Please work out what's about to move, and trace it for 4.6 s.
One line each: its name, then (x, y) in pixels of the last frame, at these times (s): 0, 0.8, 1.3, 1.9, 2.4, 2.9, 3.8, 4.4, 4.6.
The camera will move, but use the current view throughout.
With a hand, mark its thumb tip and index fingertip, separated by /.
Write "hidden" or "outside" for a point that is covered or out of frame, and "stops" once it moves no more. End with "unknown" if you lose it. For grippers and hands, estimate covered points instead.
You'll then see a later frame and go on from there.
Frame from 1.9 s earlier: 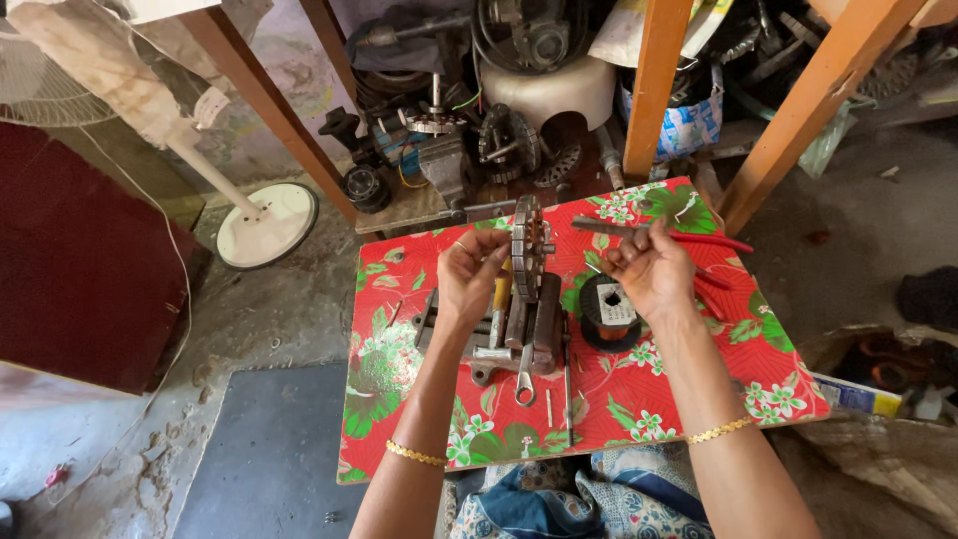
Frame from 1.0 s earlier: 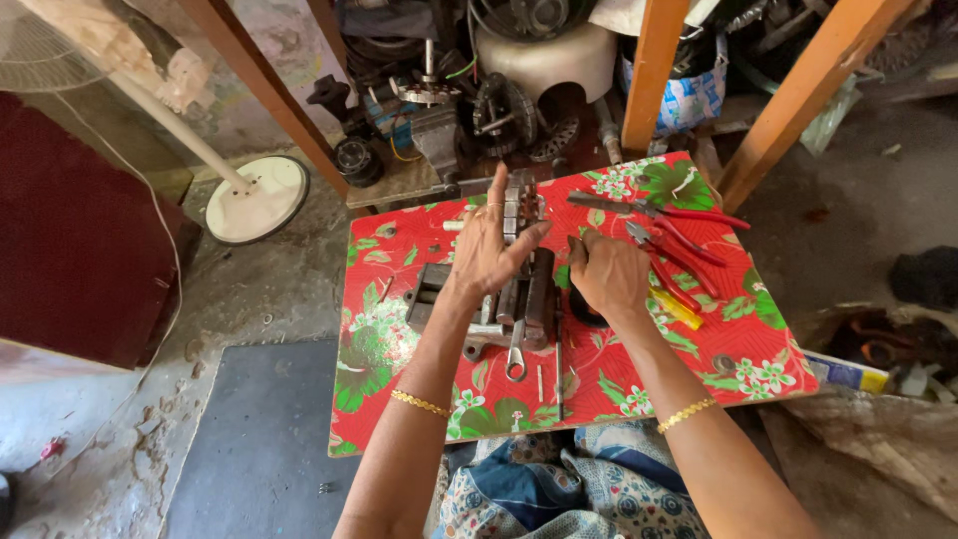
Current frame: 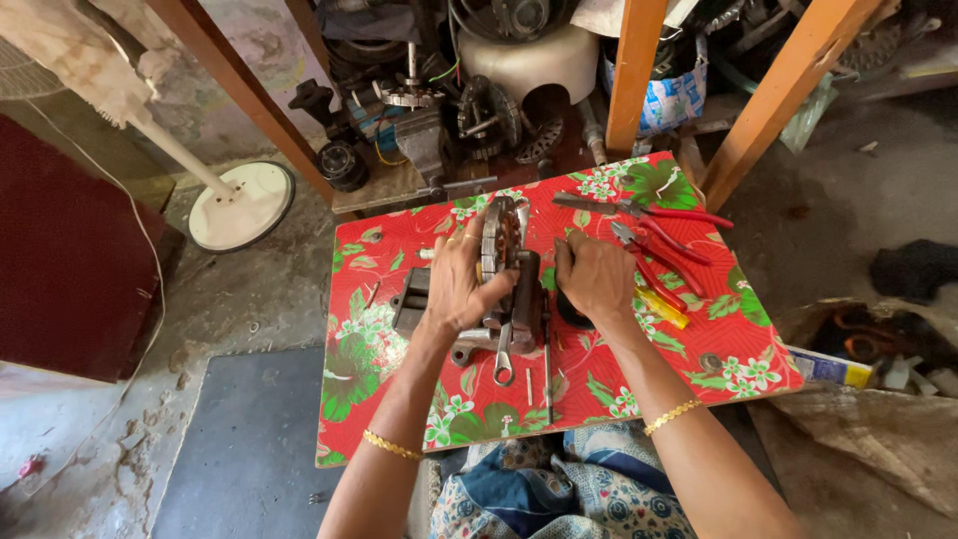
thin copper wire strand: hidden hidden (574, 236) (532, 255) (528, 294) (593, 273) (519, 281) (496, 223) (496, 221)
left hand: (511, 276)/(485, 204) (476, 252)/(458, 191) (474, 283)/(468, 269) (469, 294)/(476, 302) (466, 297)/(459, 288) (525, 300)/(526, 289) (506, 284)/(507, 282) (484, 191)/(481, 201) (482, 192)/(476, 202)
right hand: (558, 240)/(575, 254) (562, 241)/(577, 255) (623, 211)/(633, 198) (532, 259)/(540, 263) (558, 290)/(562, 289) (652, 254)/(651, 249) (518, 294)/(499, 281) (516, 244)/(513, 253) (517, 243)/(514, 253)

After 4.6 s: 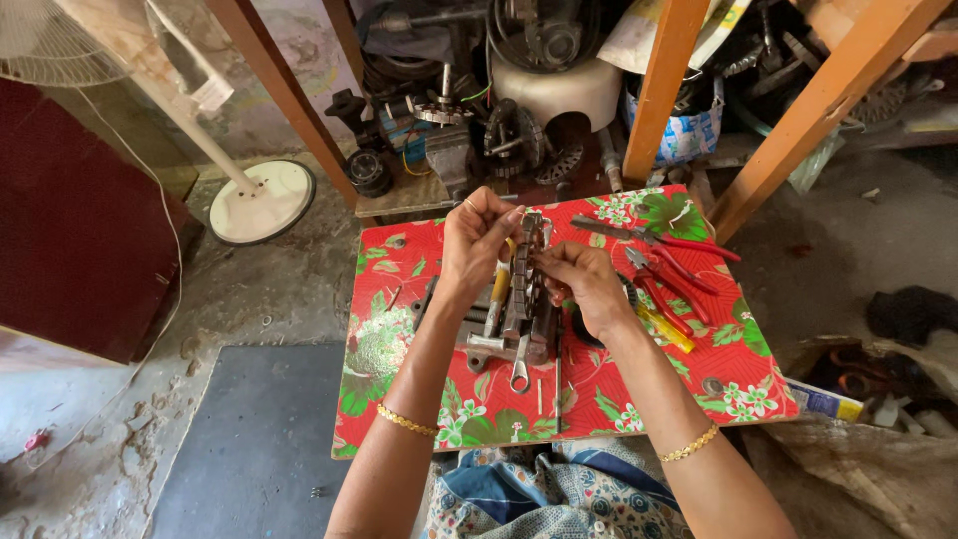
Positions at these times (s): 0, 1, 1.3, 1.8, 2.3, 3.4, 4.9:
thin copper wire strand: (528, 237) (534, 268) (516, 276) (534, 281) (573, 262) (531, 237) (609, 226)
left hand: (519, 210)/(512, 218) (501, 268)/(496, 274) (504, 279)/(505, 275) (501, 281)/(505, 270) (510, 267)/(505, 243) (520, 216)/(511, 220) (578, 249)/(579, 243)
right hand: (545, 258)/(542, 268) (553, 268)/(556, 273) (569, 284)/(577, 228) (550, 283)/(555, 292) (638, 253)/(639, 264) (537, 254)/(542, 264) (637, 218)/(641, 232)

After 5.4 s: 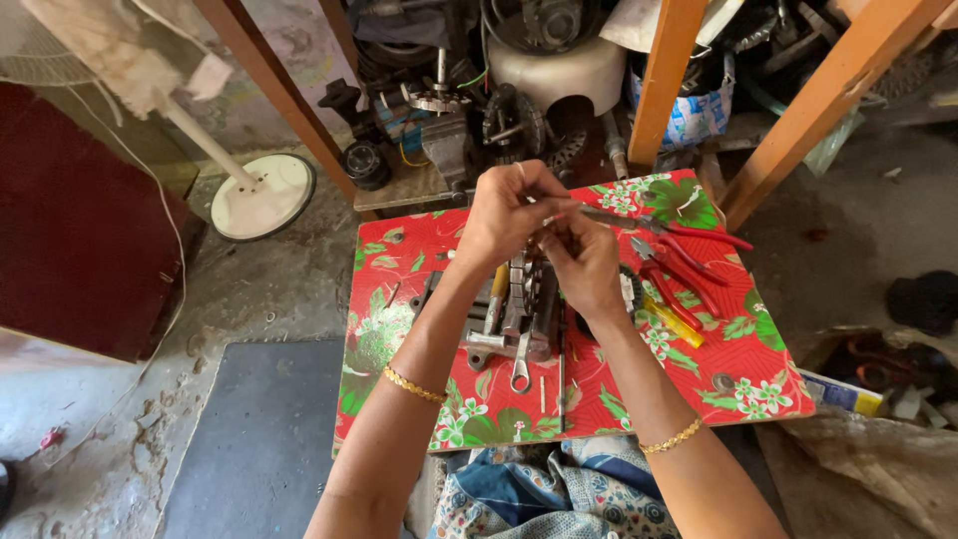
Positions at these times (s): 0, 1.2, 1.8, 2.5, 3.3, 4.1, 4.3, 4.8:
thin copper wire strand: (557, 220) (552, 258) (563, 261) (585, 247) (536, 265) (571, 224) (580, 207) (543, 199)
left hand: (569, 201)/(561, 200) (506, 269)/(504, 265) (509, 270)/(505, 266) (490, 258)/(492, 222) (500, 219)/(507, 228) (501, 194)/(507, 188) (563, 242)/(568, 197) (546, 177)/(539, 176)
right hand: (542, 236)/(541, 238) (582, 251)/(588, 256) (603, 256)/(614, 263) (635, 246)/(641, 252) (546, 268)/(551, 268) (591, 222)/(595, 238) (592, 199)/(597, 210) (538, 219)/(549, 225)

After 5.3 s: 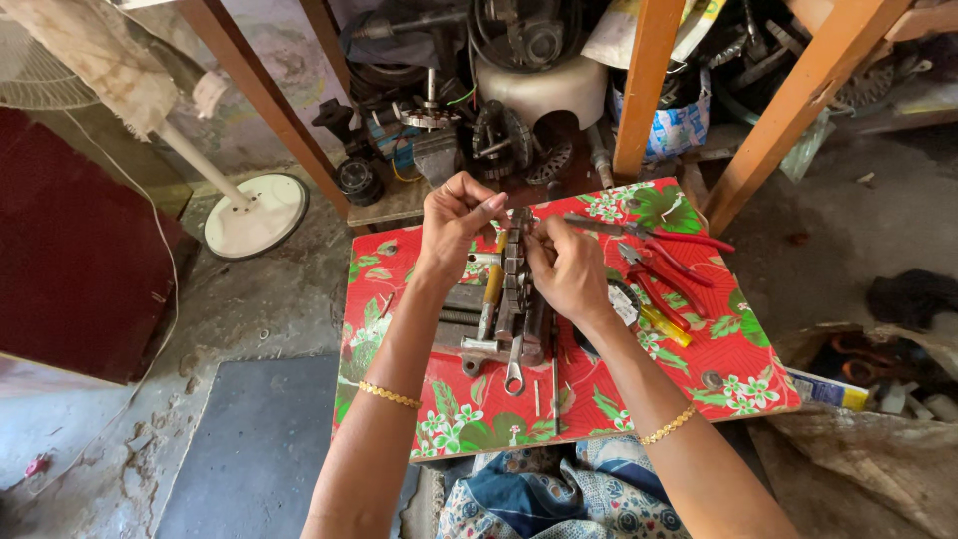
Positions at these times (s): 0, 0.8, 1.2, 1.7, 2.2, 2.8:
thin copper wire strand: (518, 219) (544, 257) (572, 224) (590, 219) (579, 185) (563, 255)
left hand: (499, 197)/(490, 202) (496, 265)/(501, 252) (533, 233)/(528, 204) (552, 240)/(544, 232) stops
right hand: (528, 238)/(539, 241) (566, 255)/(574, 265) (603, 216)/(610, 226) (630, 215)/(643, 214) (620, 191)/(614, 147) (597, 320)/(589, 293)

